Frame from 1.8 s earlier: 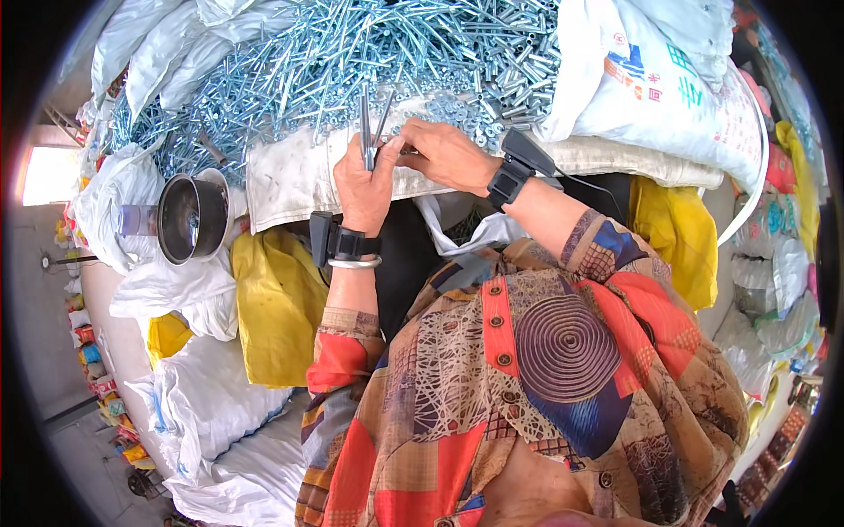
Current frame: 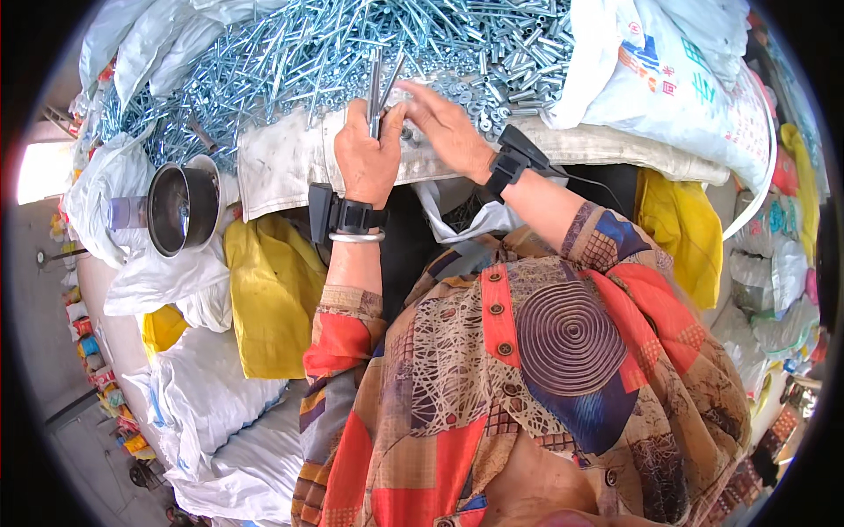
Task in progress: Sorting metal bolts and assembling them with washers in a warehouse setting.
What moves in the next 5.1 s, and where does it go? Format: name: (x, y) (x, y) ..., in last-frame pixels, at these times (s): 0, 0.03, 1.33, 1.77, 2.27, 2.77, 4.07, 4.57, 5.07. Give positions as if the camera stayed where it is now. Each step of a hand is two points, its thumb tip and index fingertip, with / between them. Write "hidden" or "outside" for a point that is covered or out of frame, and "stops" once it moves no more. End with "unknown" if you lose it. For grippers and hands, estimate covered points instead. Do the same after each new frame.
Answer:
bunch of long metal bolts: (376, 95) (374, 96) (374, 111) (368, 108) (372, 107) (353, 133) (396, 163) (412, 164) (357, 167)
metal bolt with sleeve and nut: (402, 130) (400, 133) (401, 134) (399, 137) (402, 134) (438, 179) hidden hidden hidden
metal bolt with sleeve and nut: hidden hidden hidden hidden hidden hidden (430, 157) (448, 171) (383, 167)
short metal sleeve: hidden hidden hidden hidden hidden hidden (458, 125) (456, 165) (381, 178)
left hand: (400, 110)/(376, 112) (401, 110)/(377, 112) (396, 116)/(365, 110) (396, 114)/(370, 119) (399, 115)/(370, 118) (374, 138)/(378, 149) (412, 173)/(415, 191) (426, 177)/(419, 197) (362, 170)/(372, 180)
right hand: (407, 110)/(400, 86) (410, 107)/(401, 85) (398, 147)/(399, 132) (405, 146)/(415, 126) (401, 145)/(409, 133) (439, 192)/(450, 181) (468, 124)/(458, 126) (447, 175)/(436, 151) (447, 103)/(447, 95)

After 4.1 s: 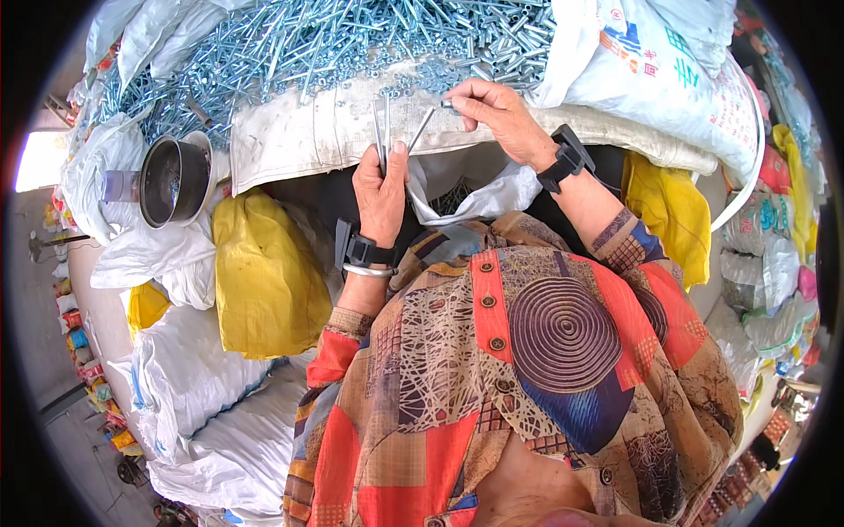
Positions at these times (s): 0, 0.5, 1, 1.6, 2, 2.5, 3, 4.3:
bunch of long metal bolts: (385, 138) (401, 140) (348, 144) (352, 143) (357, 142) (363, 142) (362, 143) (350, 143)
metal bolt with sleeve and nut: (418, 133) (436, 148) (373, 145) (381, 146) (389, 138) (396, 132) (395, 132) (381, 134)
short metal sleeve: (447, 103) (444, 142) (370, 155) (378, 155) (384, 148) hidden hidden hidden
left hand: (400, 148)/(403, 166) (414, 153)/(407, 174) (351, 147)/(361, 157) (361, 148)/(368, 160) (374, 149)/(375, 157) (386, 145)/(380, 159) (388, 144)/(380, 159) (372, 146)/(375, 155)
right hand: (456, 101)/(447, 104) (435, 151)/(424, 128) (438, 86)/(439, 79) (416, 94)/(418, 89) (415, 94)/(412, 88) (413, 102)/(408, 93) (411, 112)/(404, 104) (395, 104)/(389, 97)

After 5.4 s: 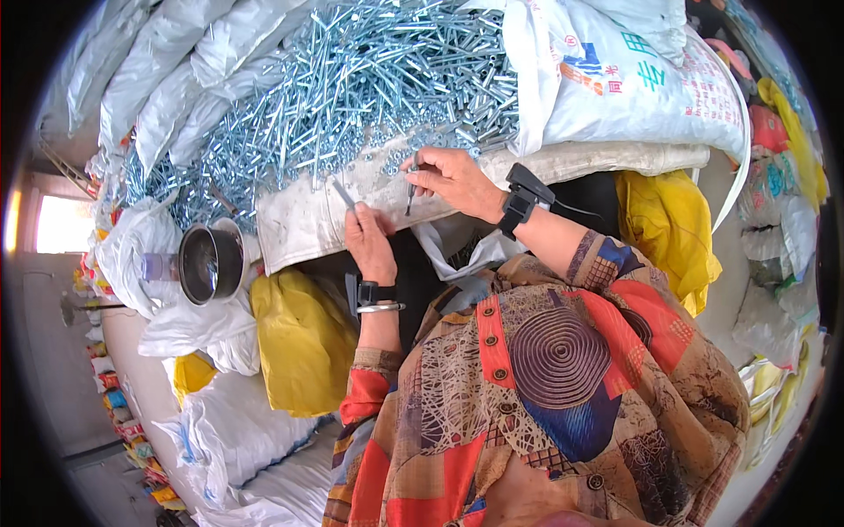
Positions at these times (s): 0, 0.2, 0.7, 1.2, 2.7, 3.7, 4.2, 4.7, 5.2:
bunch of long metal bolts: (346, 199) (354, 185) (376, 162) (368, 162) (370, 165) (364, 178) (390, 197) (408, 205) (404, 205)
metal bolt with sleeve and nut: (411, 187) (408, 170) (398, 186) (400, 182) (400, 190) (415, 197) hidden hidden hidden
metal bolt with sleeve and nut: hidden hidden hidden hidden hidden hidden (414, 187) (437, 194) (434, 206)
short metal sleeve: hidden hidden hidden hidden hidden hidden hidden (442, 152) (439, 185)
left hand: (363, 203)/(378, 212) (374, 185)/(378, 186) (394, 171)/(381, 182) (399, 163)/(378, 174) (399, 169)/(378, 179) (392, 183)/(384, 193) (404, 203)/(407, 216) (426, 211)/(425, 226) (424, 211)/(427, 223)
right hand: (411, 179)/(409, 176) (404, 181)/(407, 169) (400, 195)/(404, 179) (416, 154)/(404, 140) (403, 198)/(411, 176) (424, 215)/(428, 203) (470, 132)/(462, 127) (447, 149)/(435, 137) (440, 191)/(437, 167)

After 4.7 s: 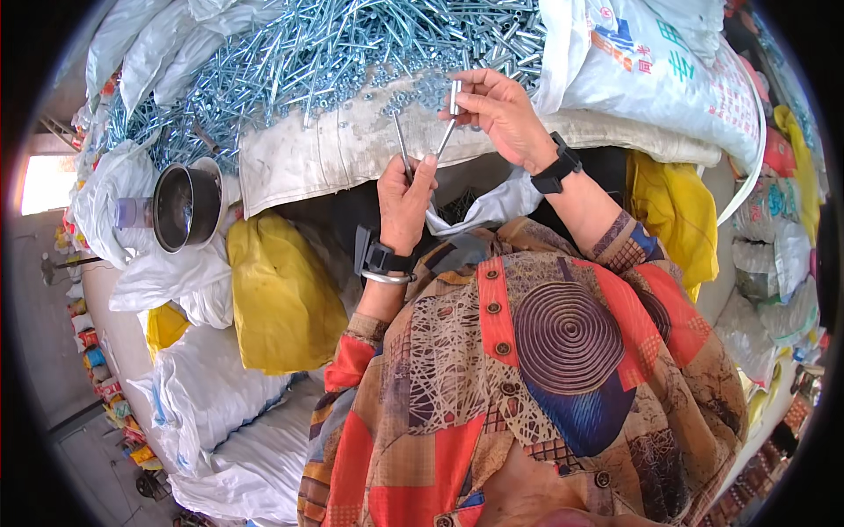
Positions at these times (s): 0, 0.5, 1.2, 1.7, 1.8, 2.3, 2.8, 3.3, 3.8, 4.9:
bunch of long metal bolts: (409, 150) (405, 150) (350, 156) (359, 155) (361, 154) (364, 153) (372, 150) stops
metal bolt with sleeve and nut: (443, 142) (438, 155) (367, 153) (378, 153) (381, 151) (385, 146) (398, 141) (401, 139) stops
short metal sleeve: (455, 97) (446, 132) (369, 168) hidden hidden hidden hidden hidden hidden hidden
left hand: (429, 159)/(426, 176) (426, 159)/(428, 173) (357, 159)/(369, 165) (370, 161)/(380, 167) (372, 160)/(381, 167) (377, 157)/(384, 168) (390, 155)/(390, 170) (396, 156)/(389, 172) stops
right hand: (461, 95)/(450, 81) (447, 139)/(446, 114) (427, 94)/(426, 92) (407, 110)/(401, 106) (403, 112)/(398, 107) (410, 117)/(410, 111) (419, 116)/(416, 110) (408, 121)/(402, 111) stops

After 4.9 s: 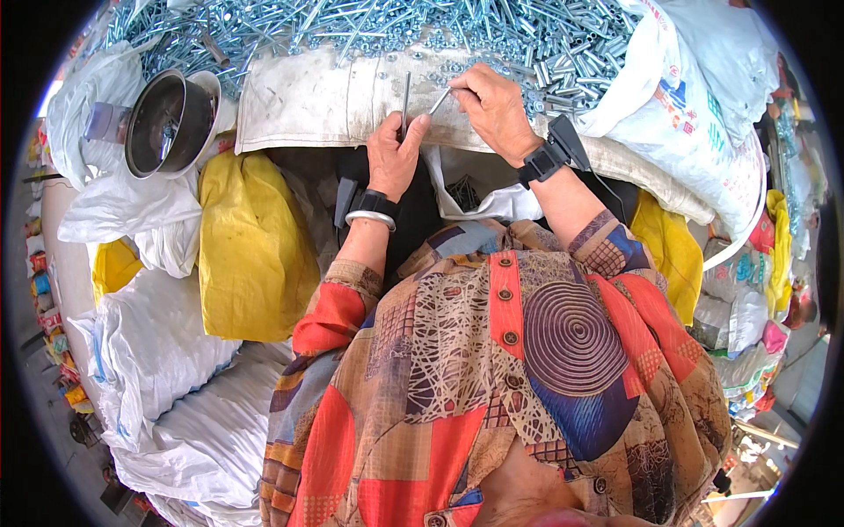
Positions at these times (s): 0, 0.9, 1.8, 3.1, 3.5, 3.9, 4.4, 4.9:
bunch of long metal bolts: (405, 108) (408, 108) (392, 108) (391, 72) (445, 61) (433, 59) (431, 57) (422, 59)
metal bolt with sleeve and nut: (437, 105) (437, 109) (433, 114) (462, 97) (460, 93) (450, 93) stops
left hand: (427, 118)/(407, 137) (429, 119)/(410, 139) (419, 122)/(414, 136) (415, 80)/(424, 90) (467, 80)/(449, 83) (462, 76)/(435, 80) (458, 73)/(428, 82) (454, 70)/(422, 81)
right hand: (458, 93)/(454, 86) (461, 103)/(450, 88) (454, 85)/(448, 77) (464, 92)/(468, 86) (452, 104)/(459, 90) (441, 91)/(459, 74) (480, 71)/(460, 55) (474, 66)/(453, 51)

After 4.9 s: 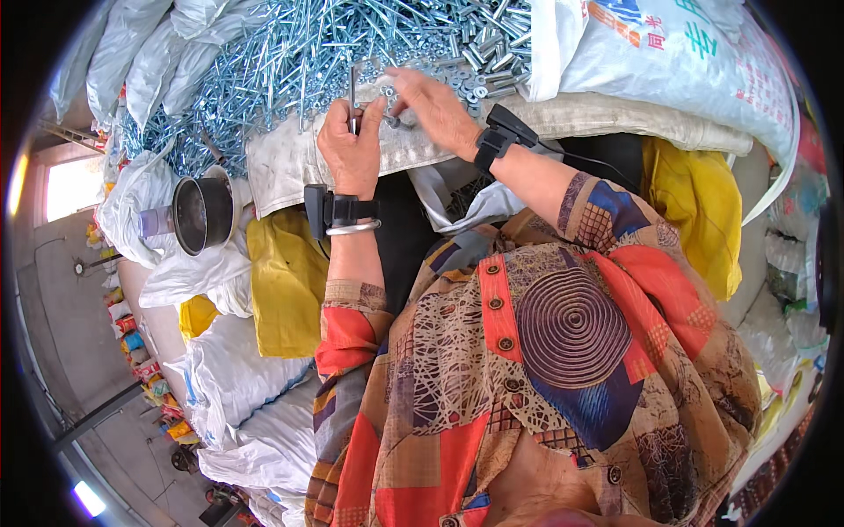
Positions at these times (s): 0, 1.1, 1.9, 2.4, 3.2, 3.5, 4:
bunch of long metal bolts: (352, 101) (307, 118) (382, 139) (410, 144) (438, 151) (427, 165) (402, 161)
metal bolt with sleeve and nut: (390, 120) (378, 149) (428, 168) hidden hidden hidden hidden
short metal sleeve: hidden hidden hidden hidden (441, 117) (427, 140) (407, 178)
left hand: (384, 98)/(363, 119) (330, 119)/(343, 127) (400, 149)/(396, 153) (414, 168)/(427, 162) (439, 170)/(449, 163) (407, 170)/(428, 162) (383, 173)/(418, 164)
right hand: (399, 85)/(389, 73) (374, 133)/(378, 167) (430, 179)/(437, 170) (444, 52)/(438, 50) (440, 121)/(436, 104) (430, 151)/(425, 127) (415, 83)/(421, 75)

